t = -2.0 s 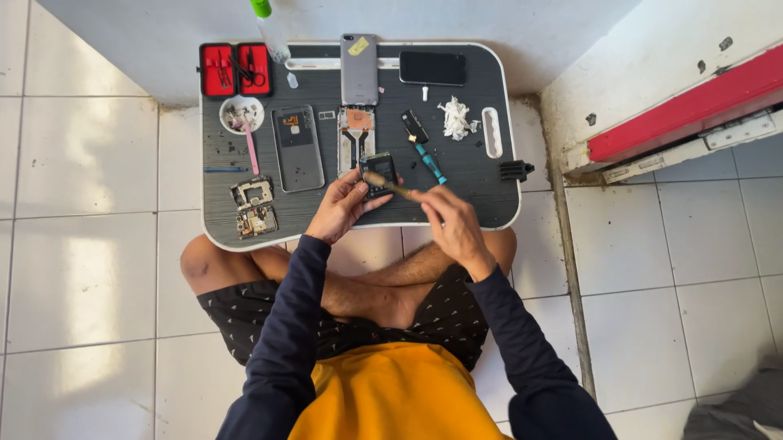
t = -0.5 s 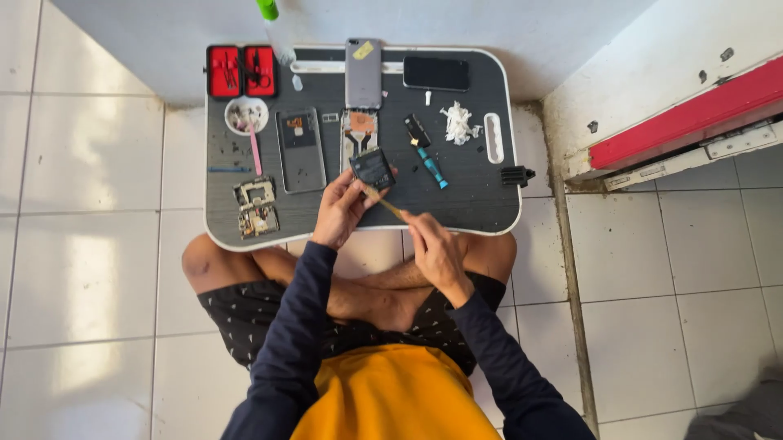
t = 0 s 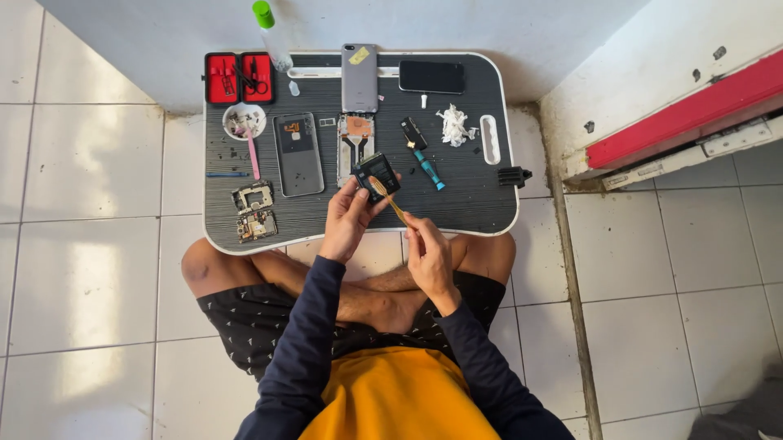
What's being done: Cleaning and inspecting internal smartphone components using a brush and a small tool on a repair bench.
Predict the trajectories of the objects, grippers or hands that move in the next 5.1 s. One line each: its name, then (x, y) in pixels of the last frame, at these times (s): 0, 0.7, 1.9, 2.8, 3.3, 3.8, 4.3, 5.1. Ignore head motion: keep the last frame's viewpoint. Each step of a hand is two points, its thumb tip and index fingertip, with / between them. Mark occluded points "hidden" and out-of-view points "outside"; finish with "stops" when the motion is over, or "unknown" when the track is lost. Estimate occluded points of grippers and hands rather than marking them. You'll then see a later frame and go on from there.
black phone battery: (376, 177) (383, 176) (347, 177) (349, 174) (366, 185) (369, 182) (362, 180) (367, 176)
orange toothbrush: (396, 209) (388, 207) (398, 224) (394, 208) (391, 199) (401, 201) (390, 220) (382, 219)
left hand: (368, 188)/(375, 165) (372, 190)/(376, 163) (341, 174)/(353, 154) (313, 155)/(369, 137) (331, 164)/(390, 151) (328, 170)/(389, 148) (325, 155)/(385, 144) (319, 160)/(380, 149)
right hand: (408, 229)/(401, 213) (399, 226)/(392, 211) (407, 247)/(403, 231) (402, 226)/(398, 210) (399, 220)/(394, 207) (405, 216)/(400, 203) (398, 240)/(392, 225) (393, 235)/(388, 227)

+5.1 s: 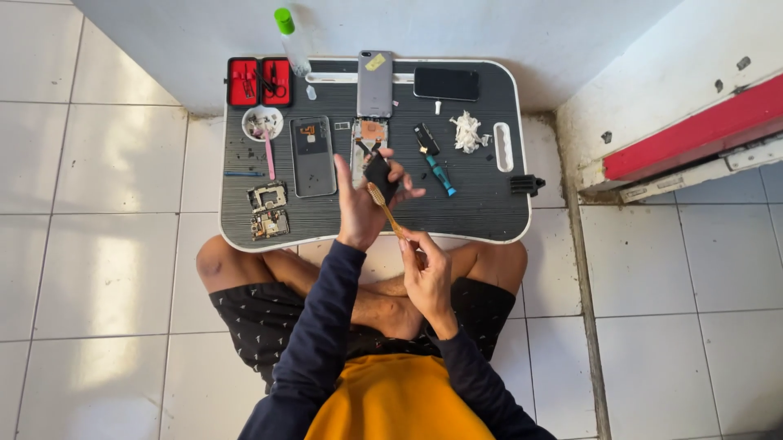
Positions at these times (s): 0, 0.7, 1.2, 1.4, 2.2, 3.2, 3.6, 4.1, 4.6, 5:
black phone battery: (379, 177) (374, 178) (370, 173) (370, 175) (382, 187) (388, 187) (393, 187) (394, 189) (364, 186) (372, 186)
orange toothbrush: (393, 220) (405, 226) (405, 222) (407, 228) (413, 203) (431, 204) (432, 210) (441, 205) (422, 219) (421, 220)
left hand: (333, 160)/(393, 151) (338, 154)/(390, 146) (375, 161)/(385, 168) (373, 158)/(379, 169) (387, 166)/(390, 178) (403, 178)/(403, 185) (405, 179)/(405, 178) (404, 185)/(406, 185) (354, 163)/(393, 151) (352, 154)/(395, 135)
right hand: (403, 237)/(398, 229) (415, 245)/(407, 237) (413, 239)/(408, 230) (415, 246)/(410, 236) (423, 223)/(417, 217) (441, 226)/(434, 217) (442, 233)/(438, 222) (449, 227)/(444, 216) (432, 241)/(427, 228) (429, 241)/(425, 228)

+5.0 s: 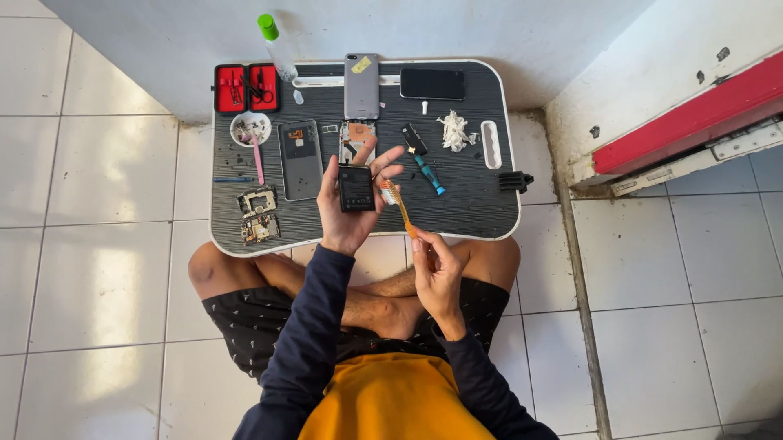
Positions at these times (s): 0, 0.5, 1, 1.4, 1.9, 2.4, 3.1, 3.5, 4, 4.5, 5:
black phone battery: (356, 188) (361, 188) (357, 181) (377, 183) (387, 173) (397, 178) (395, 181) (380, 165) (355, 181) (305, 188) (331, 180)
orange toothbrush: (406, 220) (390, 216) (399, 228) (414, 218) (414, 206) (416, 198) (421, 197) (395, 215) (425, 198) stops
left hand: (334, 157)/(377, 137) (336, 156)/(382, 128) (329, 149)/(373, 122) (379, 168)/(364, 136) (393, 178)/(396, 145) (398, 179)/(402, 144) (388, 188)/(394, 155) (371, 170)/(379, 135) (345, 175)/(358, 155) (294, 176)/(345, 152) (303, 159)/(371, 152)
right hand: (415, 241)/(411, 227) (404, 239)/(400, 228) (409, 252)/(403, 242) (422, 242)/(417, 232) (420, 227)/(419, 219) (422, 218)/(417, 211) (428, 221)/(423, 213) (402, 234)/(397, 230) (431, 217)/(424, 213) stops

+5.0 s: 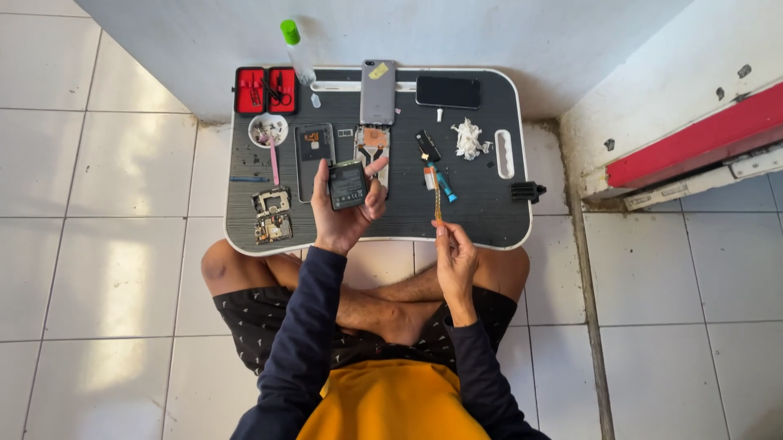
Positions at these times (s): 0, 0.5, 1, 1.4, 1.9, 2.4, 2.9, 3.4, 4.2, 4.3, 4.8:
black phone battery: (347, 185) (366, 171) (328, 165) (291, 193) (314, 226) (318, 221) stops
orange toothbrush: (438, 208) (441, 209) (441, 207) (442, 208) (443, 211) (442, 213) (445, 220) (443, 220) (417, 208) (443, 195) (430, 176)
left hand: (318, 162)/(385, 158) (358, 170)/(366, 162) (317, 174)/(318, 156) (281, 193)/(279, 185) (308, 229)/(295, 216) (349, 198)/(333, 193) (390, 180)/(345, 141) (380, 164)/(363, 154) (374, 157)/(386, 144) (375, 159)/(385, 142) (380, 165)/(385, 144)
right hand: (441, 226)/(433, 222) (444, 226)/(436, 222) (445, 230)/(437, 224) (444, 230)/(436, 225) (445, 232)/(436, 228) (445, 232)/(436, 226) (447, 240)/(437, 234) (447, 239)/(438, 235) (427, 216)/(421, 210) (440, 201)/(435, 196) (440, 187)/(437, 182)

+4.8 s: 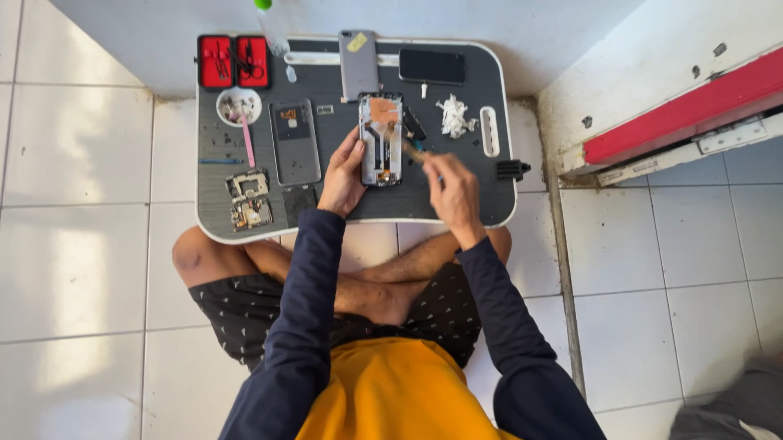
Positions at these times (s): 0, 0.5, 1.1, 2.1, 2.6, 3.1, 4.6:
orange toothbrush: (416, 154) (424, 145) (413, 183) (406, 190) (416, 188) (404, 193) (379, 180)
open phone chassis with copper patch: (380, 138) (378, 136) (371, 133) (358, 125) (360, 125) (361, 125) (369, 129)
left hand: (363, 143)/(368, 121) (361, 140)/(366, 119) (355, 141)/(357, 120) (342, 138)/(341, 121) (344, 139)/(343, 123) (344, 139)/(343, 123) (347, 144)/(352, 127)
right hand: (427, 166)/(423, 160) (437, 158)/(433, 153) (418, 193)/(415, 192) (413, 206)/(412, 202) (422, 204)/(421, 200) (411, 208)/(411, 206) (387, 197)/(385, 194)

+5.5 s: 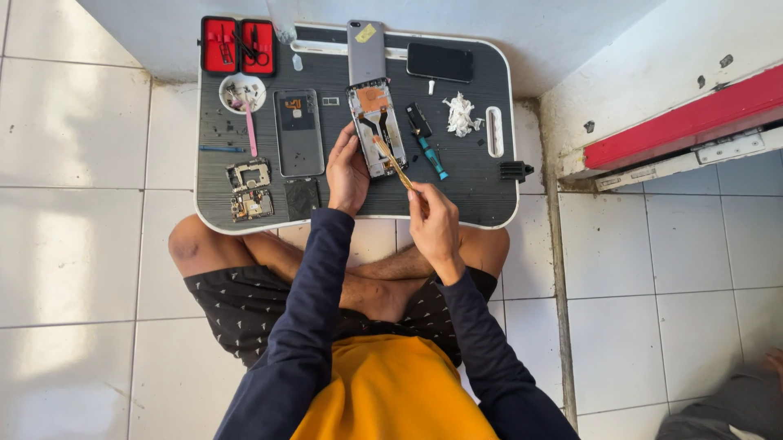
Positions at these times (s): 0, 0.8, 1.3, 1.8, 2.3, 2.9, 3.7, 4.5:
orange toothbrush: (401, 175) (467, 141) (447, 150) (441, 145) (441, 144) (434, 137) (443, 157) (443, 157)
open phone chassis with copper patch: (378, 128) (367, 136) (370, 137) (367, 138) (364, 136) (364, 150) (377, 153) (371, 167)
teal screwdriver: (432, 158) (432, 158) (425, 164) (422, 159) (422, 154) (411, 147) stops
left hand: (352, 140)/(357, 121) (360, 144)/(353, 120) (364, 144)/(357, 119) (361, 145)/(354, 120) (359, 144)/(352, 121) (358, 159)/(350, 134) (369, 160)/(362, 132) (197, 158)/(198, 146)
right hand: (412, 193)/(410, 187) (479, 162)/(477, 154) (450, 158)/(453, 152) (424, 167)/(428, 161) (427, 163)/(430, 157) (415, 156)/(420, 148) (393, 169)/(391, 171) (388, 176)/(386, 175)

